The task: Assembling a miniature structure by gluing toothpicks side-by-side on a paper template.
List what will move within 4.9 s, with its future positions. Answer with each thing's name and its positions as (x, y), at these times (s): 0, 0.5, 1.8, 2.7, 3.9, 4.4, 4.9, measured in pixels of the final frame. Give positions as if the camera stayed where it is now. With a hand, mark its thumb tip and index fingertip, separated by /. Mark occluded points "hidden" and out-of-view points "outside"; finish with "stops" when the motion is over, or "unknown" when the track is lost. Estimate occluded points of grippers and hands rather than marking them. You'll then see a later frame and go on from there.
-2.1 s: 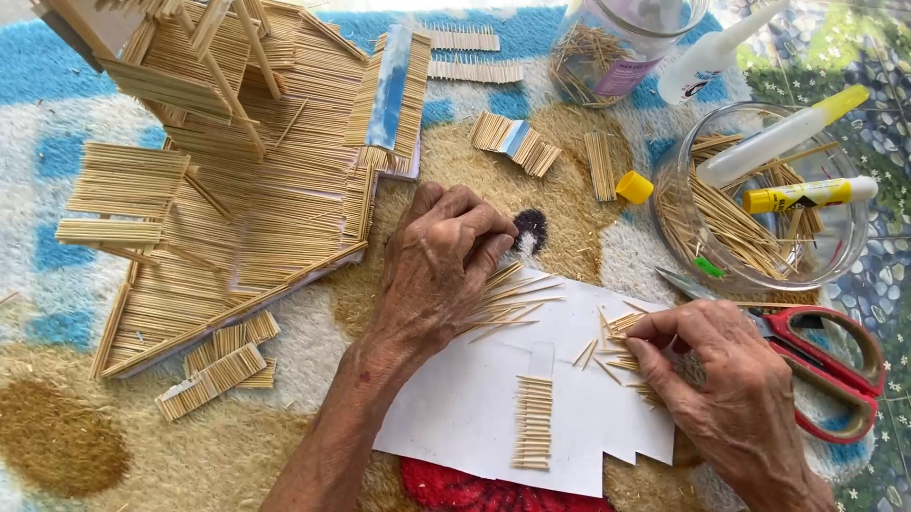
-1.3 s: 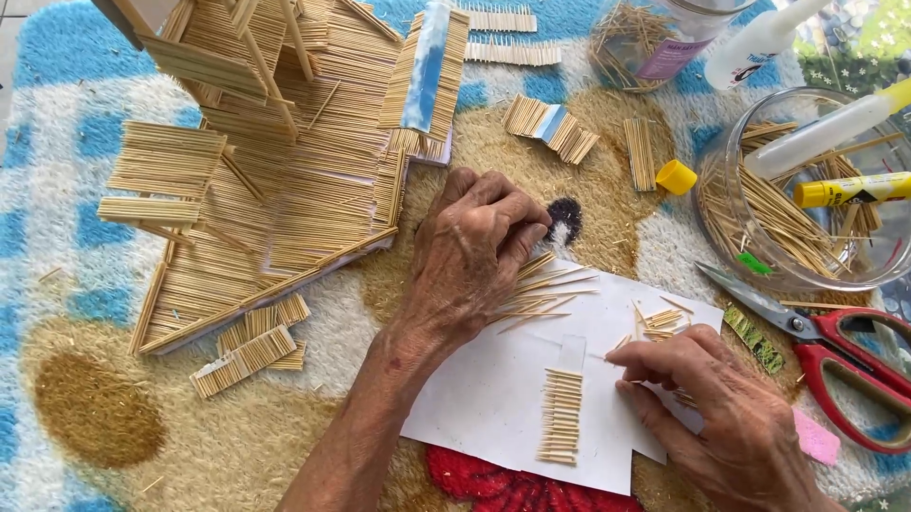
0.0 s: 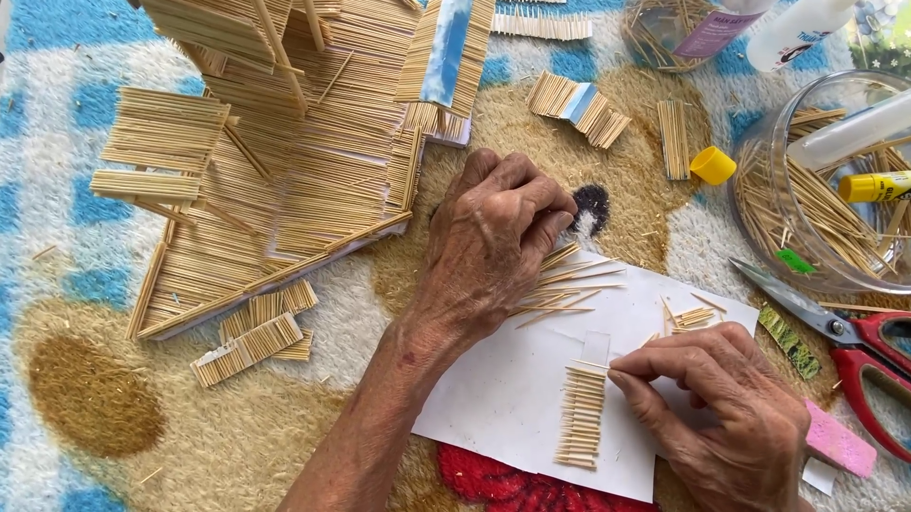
left hand: (570, 212)/(559, 221) (570, 211)/(562, 222) (569, 212)/(566, 218) (572, 212)/(566, 218) (571, 212)/(568, 218) (574, 209)/(566, 216) (591, 187)/(586, 192)
right hand: (613, 366)/(620, 366) (609, 367)/(614, 363) (670, 347)/(675, 340) (675, 358)/(676, 338) (744, 346)/(741, 335) (677, 402)/(636, 365) (641, 255)/(653, 227)

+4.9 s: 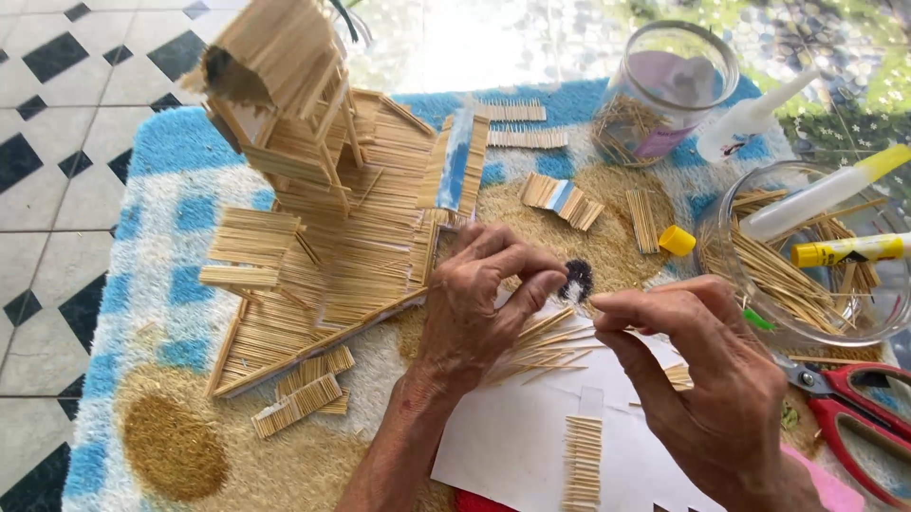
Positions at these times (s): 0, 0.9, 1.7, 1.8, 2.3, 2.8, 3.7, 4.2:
short toothpick piece: (591, 303) (572, 294) (604, 411) (609, 411) (608, 412) (609, 413) (603, 412) (601, 410)
left hand: (562, 269)/(559, 273) (561, 296)/(565, 299) (551, 267)/(563, 280) (549, 266)/(561, 281) (552, 264)/(565, 281) (553, 268)/(567, 283) stops
right hand: (599, 320)/(603, 300) (574, 300)/(593, 293) (612, 409)/(617, 403) stops

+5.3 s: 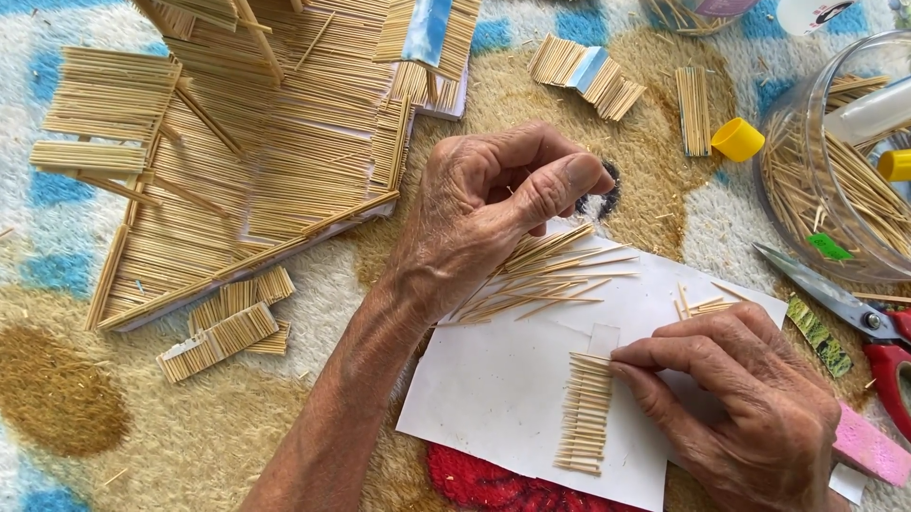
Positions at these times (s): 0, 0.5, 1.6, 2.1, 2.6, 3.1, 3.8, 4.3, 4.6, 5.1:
right hand: (616, 356)/(622, 356) (615, 357)/(627, 358) (613, 355)/(629, 367) (619, 353)/(632, 361) (677, 351)/(682, 332) (728, 363)/(713, 338) (717, 354)/(718, 355) (748, 371)/(708, 346) (721, 361)/(723, 352) (754, 336)/(735, 313)

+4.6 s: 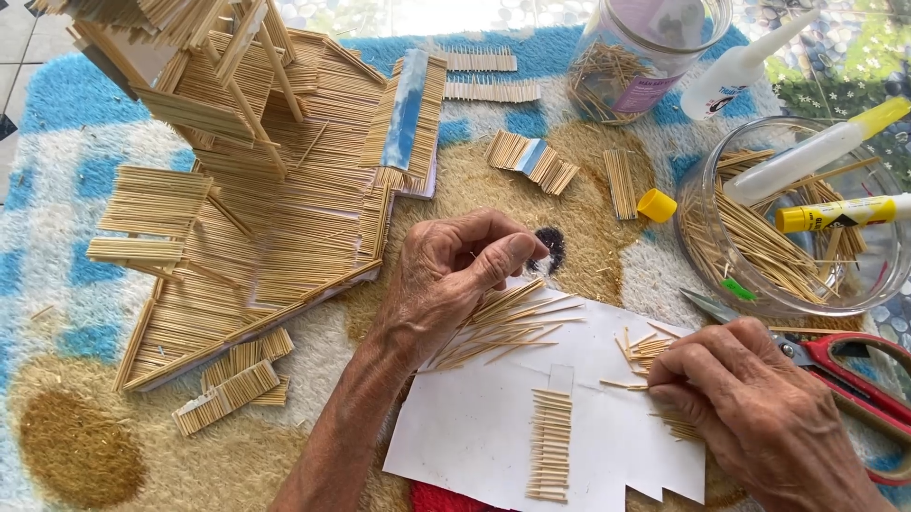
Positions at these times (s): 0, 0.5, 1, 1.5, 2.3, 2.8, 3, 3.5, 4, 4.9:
short toothpick piece: hidden (651, 355) (677, 371) (582, 386) (533, 389) (535, 389) (536, 388) (535, 388) (539, 388) (556, 387)
left hand: (529, 240)/(540, 259) (527, 240)/(538, 260) (530, 242)/(539, 260) (520, 245)/(533, 265) (517, 248)/(526, 269) (517, 246)/(526, 271) (518, 247)/(527, 271) (517, 247)/(524, 268) (516, 246)/(528, 267) (518, 245)/(533, 263)
right hand: (657, 390)/(661, 383) (682, 367)/(664, 348) (693, 376)/(693, 359) (587, 390)/(592, 362) (544, 384)/(541, 381) (546, 382)/(543, 379) (549, 382)/(547, 379) (545, 384)/(545, 377) (559, 380)/(556, 373) (572, 385)/(568, 382)

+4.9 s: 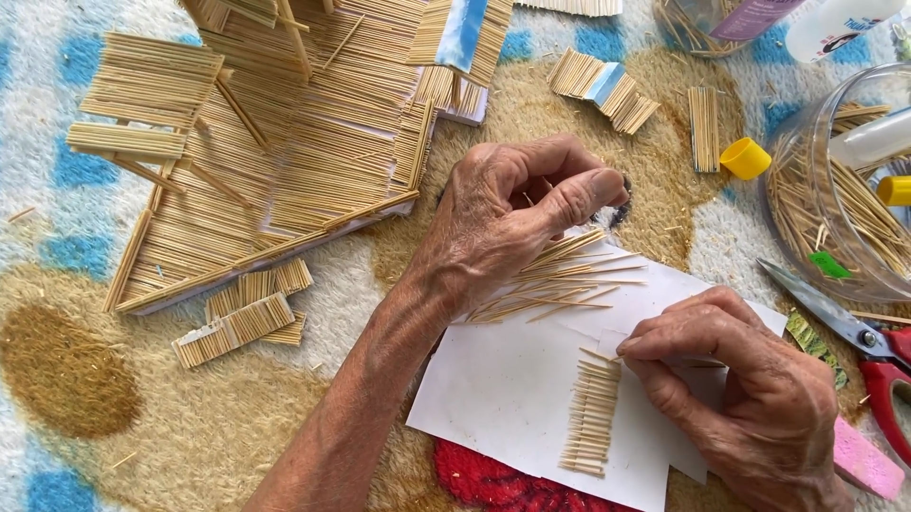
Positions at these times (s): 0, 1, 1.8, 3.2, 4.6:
short toothpick piece: (615, 357) (630, 335) (710, 289) (722, 296) (711, 302)
left hand: (612, 182)/(618, 208) (625, 200)/(615, 218) (630, 392)/(637, 357) (660, 420)/(667, 380) (669, 427)/(681, 376)
right hand: (634, 356)/(630, 352) (643, 329)/(653, 321) (727, 293)/(738, 296) (734, 296)/(747, 305) (724, 300)/(740, 314)

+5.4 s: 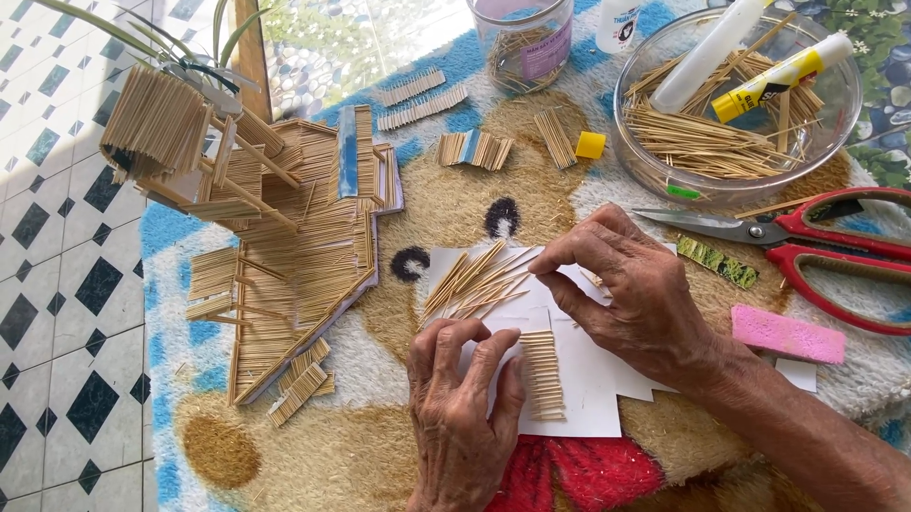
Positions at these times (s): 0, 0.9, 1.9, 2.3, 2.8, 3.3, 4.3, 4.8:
short toothpick piece: (527, 272) (517, 356) (519, 351) (523, 320) (517, 333) (515, 326) (532, 333) (529, 335)
left hand: (517, 350)/(513, 333) (526, 356)/(511, 342) (524, 350)/(517, 345) (487, 337)/(497, 326) (511, 339)/(507, 334) (481, 330)/(485, 329) (483, 338)/(494, 328) (501, 347)/(509, 338)
right hand: (540, 266)/(542, 272) (519, 355)/(523, 351) (525, 343)/(521, 344) (534, 307)/(535, 297) (529, 327)/(526, 328) (518, 320)/(530, 316) (549, 325)/(550, 331) (550, 325)/(552, 331)

